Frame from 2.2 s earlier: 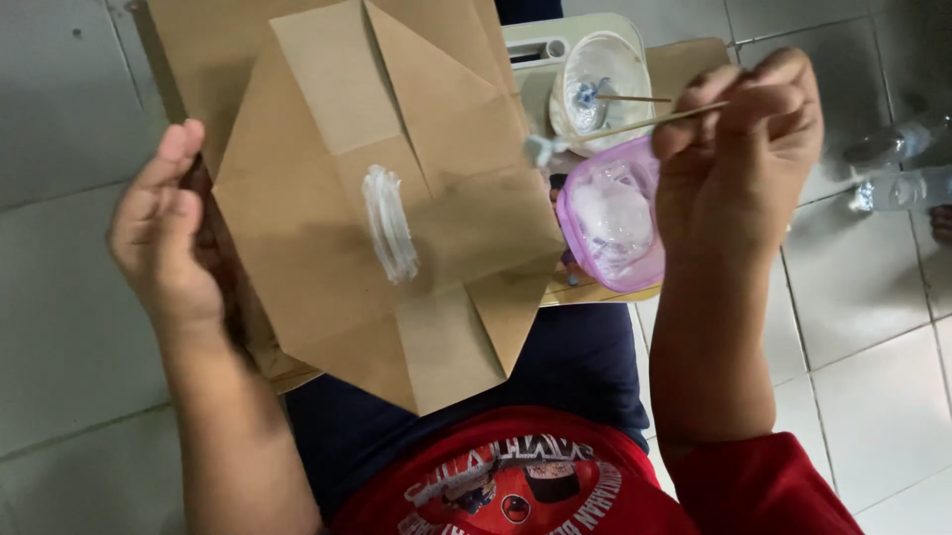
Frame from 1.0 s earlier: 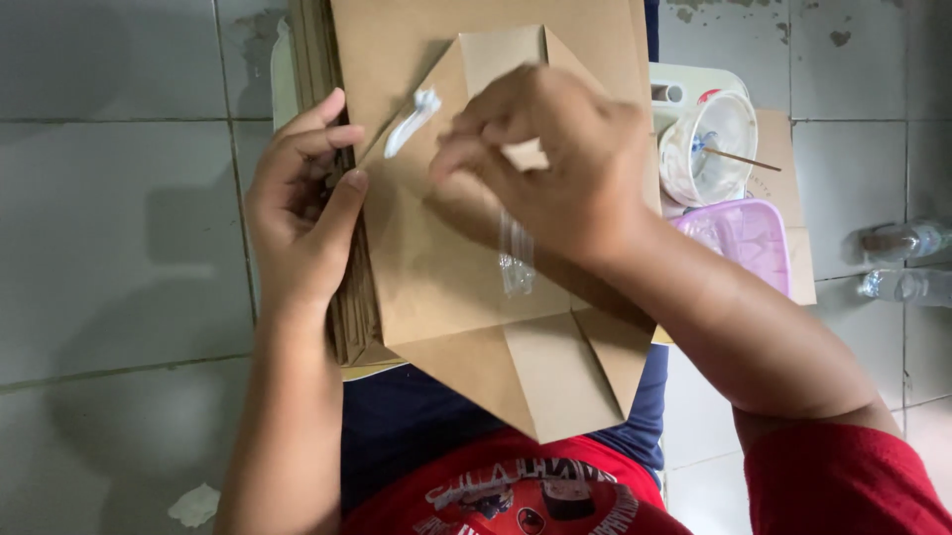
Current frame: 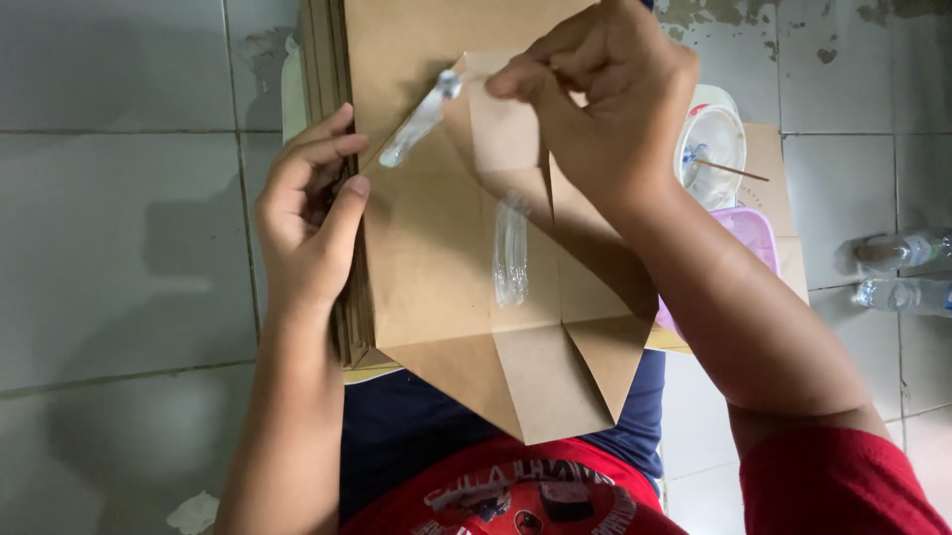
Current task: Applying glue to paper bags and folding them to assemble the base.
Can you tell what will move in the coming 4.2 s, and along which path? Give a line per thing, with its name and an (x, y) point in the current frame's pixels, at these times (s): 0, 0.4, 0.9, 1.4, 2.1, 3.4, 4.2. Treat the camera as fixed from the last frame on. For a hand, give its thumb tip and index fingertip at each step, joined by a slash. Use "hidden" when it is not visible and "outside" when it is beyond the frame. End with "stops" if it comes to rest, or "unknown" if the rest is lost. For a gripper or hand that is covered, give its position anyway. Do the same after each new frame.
wooden glue applicator stick: (503, 76) (459, 174) (700, 71) (827, 270) (776, 270) (772, 268) (791, 58)
left hand: (359, 177)/(359, 146) (365, 175)/(364, 144) (361, 176)/(364, 145) (360, 176)/(360, 142) (358, 186)/(357, 153) (356, 185)/(357, 153) (438, 129)/(418, 61)
right hand: (498, 62)/(575, 94) (440, 194)/(498, 206) (789, 57)/(815, 107) (893, 259)/(897, 296) (788, 260)/(821, 287) (839, 229)/(842, 273) (853, 44)/(922, 17)

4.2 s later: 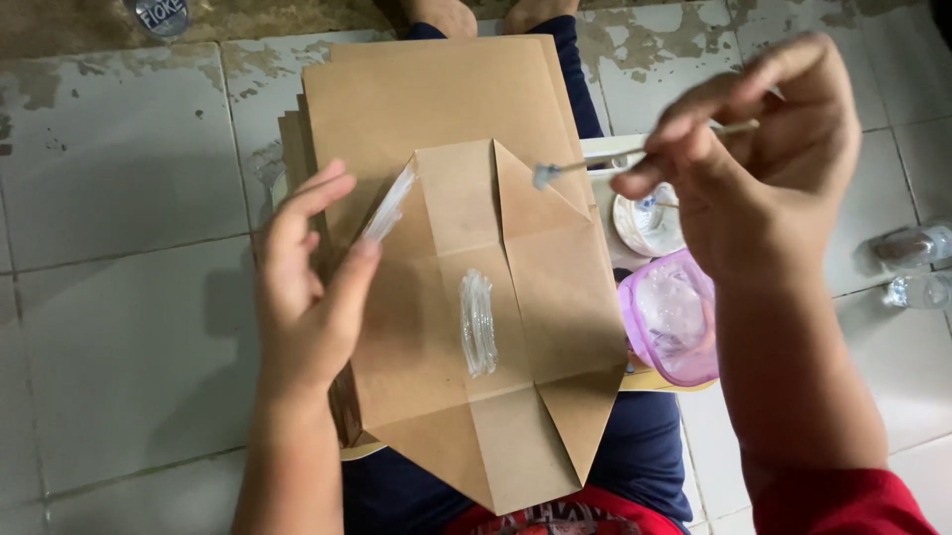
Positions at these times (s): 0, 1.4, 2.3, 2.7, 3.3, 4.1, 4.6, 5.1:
wooden glue applicator stick: (643, 152) (499, 156) (456, 159) (454, 166) (456, 165) (692, 167) (778, 291) (751, 286)
left hand: (372, 241)/(350, 187) (418, 251)/(386, 172) (416, 249)/(381, 176) (414, 249)/(383, 175) (413, 248)/(378, 178) (417, 238)/(385, 175) (407, 237)/(375, 174) (394, 245)/(368, 183)
right hand: (684, 140)/(738, 109) (519, 142)/(498, 153) (459, 158)/(495, 158) (458, 163)/(494, 164) (455, 161)/(493, 164) (788, 138)/(819, 146) (783, 278)/(821, 312) (750, 289)/(790, 313)

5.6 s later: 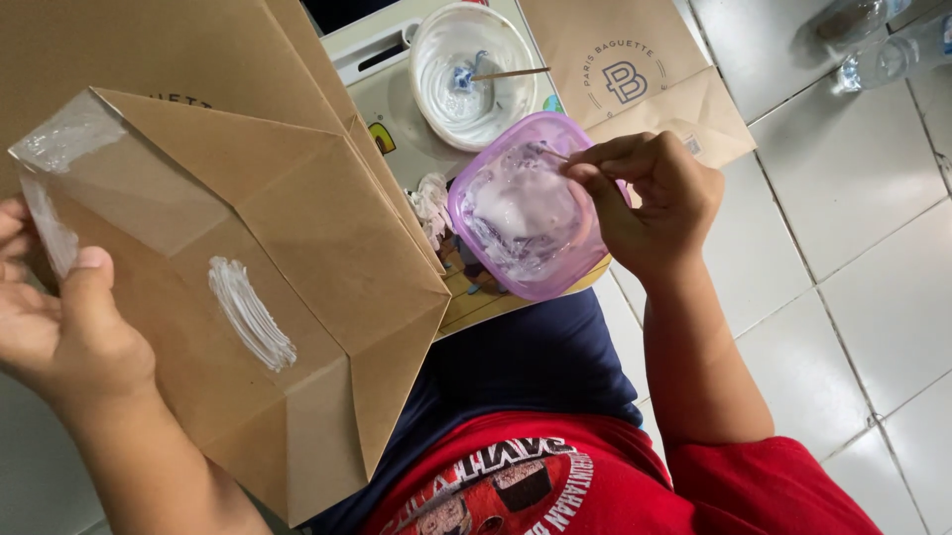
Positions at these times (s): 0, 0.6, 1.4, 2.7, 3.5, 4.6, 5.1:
wooden glue applicator stick: (583, 162) (576, 173) (633, 152) (258, 94) (218, 71) (355, 107) (251, 87)
brown paper bag: (205, 233) (201, 234) (207, 233) (147, 233) (157, 236) (161, 239) (165, 234)
left hand: (95, 261)/(34, 215) (87, 257)/(34, 210) (87, 258)/(37, 213) (43, 259)/outside (58, 260)/outside stops
right hand: (574, 168)/(621, 191) (558, 186)/(593, 196) (680, 116)/(700, 142) (47, 92)/(65, 65) (59, 54)/(80, 96) (169, 113)/(232, 102) (92, 104)/(148, 97)

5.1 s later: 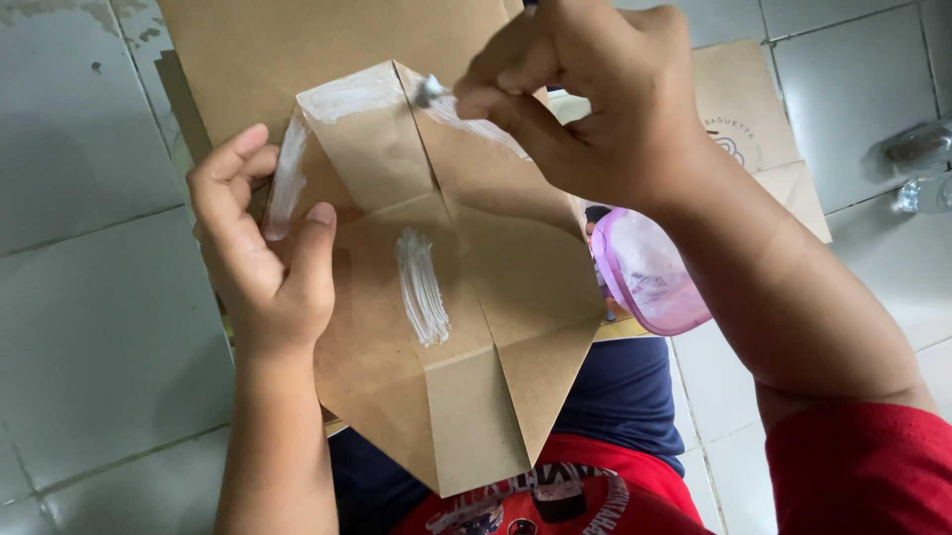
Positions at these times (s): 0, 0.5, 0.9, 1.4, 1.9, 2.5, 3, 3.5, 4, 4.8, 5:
wooden glue applicator stick: (476, 94) (664, 165) (748, 225) (729, 264) stops
brown paper bag: (402, 205) (402, 207) (401, 208) (396, 215) (394, 245) (391, 224) (393, 222) (392, 220) (396, 217) (394, 219) (390, 222)
left hand: (321, 208)/(260, 139) (319, 208)/(260, 135) (326, 209)/(267, 141) (313, 210)/(255, 138) (264, 377)/(313, 284) (176, 329)/(251, 290) (208, 308)/(267, 298) (315, 299)/(274, 297) (334, 289)/(274, 289) (322, 294)/(284, 290) (303, 300)/(286, 291)
right hand: (461, 90)/(518, 96) (746, 177)/(792, 170) (790, 212)/(817, 233) (827, 243)/(850, 263) (622, 301)/(617, 301) (393, 337)/(292, 304) (375, 372)/(330, 330) (363, 363)/(329, 264) (489, 274)/(454, 202) (487, 297)/(468, 214) (421, 337)/(379, 283)

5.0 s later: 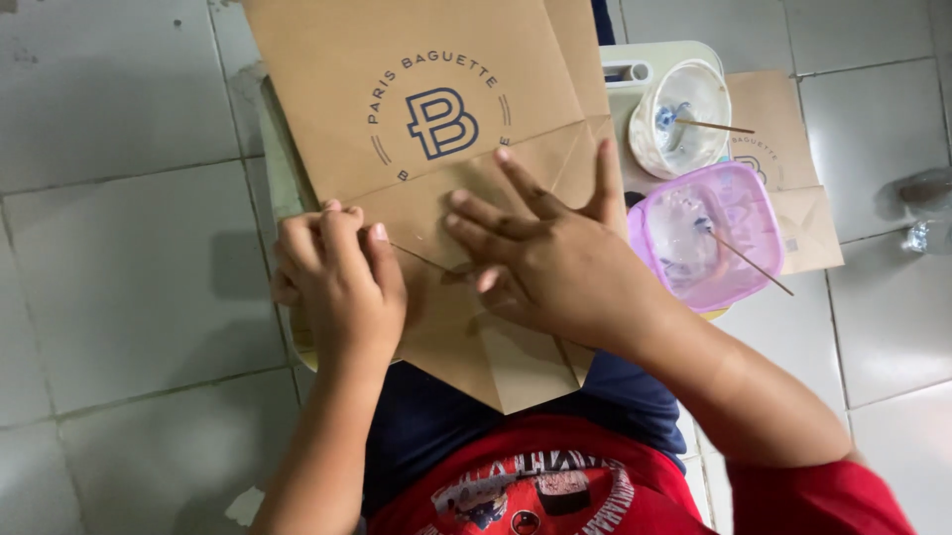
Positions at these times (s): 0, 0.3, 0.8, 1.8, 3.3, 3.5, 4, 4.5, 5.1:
crumpled white tissue: hidden hidden hidden hidden (552, 178) (517, 203) (404, 256) (401, 292) (348, 243)
left hand: (375, 229)/(358, 222) (374, 236)/(357, 224) (373, 226)/(359, 222) (256, 280)/(288, 298) (361, 231)/(368, 182) (353, 231)/(370, 182) (330, 233)/(290, 187) (310, 229)/(296, 178) (311, 231)/(299, 190)
right hand: (478, 275)/(445, 222) (445, 276)/(401, 218) (618, 189)/(629, 189) (628, 216)/(652, 219) (585, 194)/(567, 171) (548, 218)/(545, 222) (420, 245)/(415, 252) (411, 263)/(396, 280) (376, 219)/(370, 232)

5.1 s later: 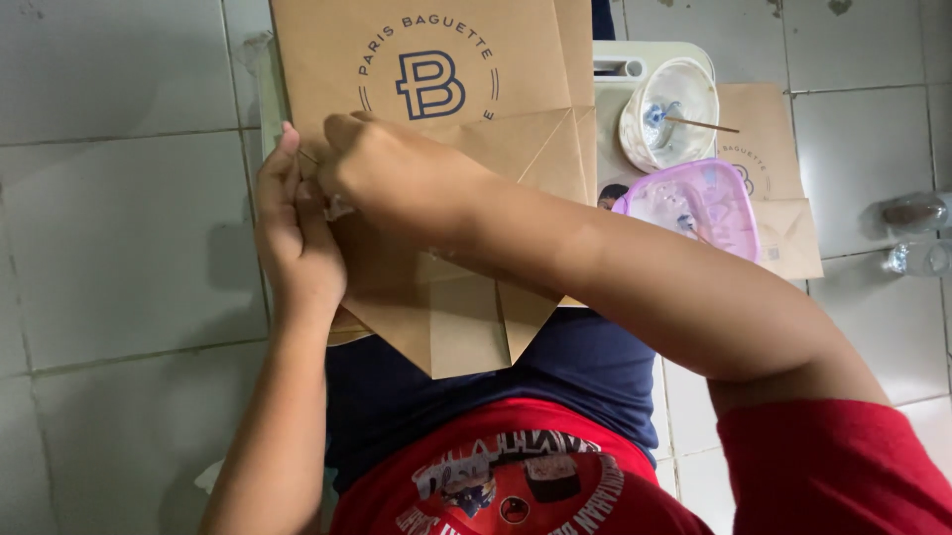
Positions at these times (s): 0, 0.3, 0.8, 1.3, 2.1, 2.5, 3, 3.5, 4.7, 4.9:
wooden glue applicator stick: (707, 241) (707, 241) (707, 241) (707, 241) (728, 257) (757, 248) (733, 241) (514, 272) (361, 288) (413, 324)
brown paper bag: (437, 137) (438, 138) (436, 139) (437, 137) (443, 129) (447, 128) (438, 130) (446, 137) (449, 156) (450, 152)
crumpled white tissue: (336, 205) (327, 206) (428, 215) (603, 156) (615, 180) (615, 180) (615, 180) hidden hidden hidden
left hand: (299, 186)/(291, 143) (302, 186)/(294, 140) (299, 193)/(290, 135) (298, 188)/(289, 143) (444, 345)/(455, 340) (430, 358)/(436, 351) (436, 363)/(434, 356) (393, 356)/(379, 355) (326, 284)/(298, 278) (327, 283)/(295, 278)
right hand: (364, 178)/(358, 191) (335, 172)/(326, 174) (449, 203)/(440, 201) (614, 188)/(620, 156) (744, 284)/(762, 281) (795, 244)/(791, 262) (812, 229)/(801, 257) (557, 247)/(581, 243) (342, 283)/(363, 278) (392, 314)/(403, 305)

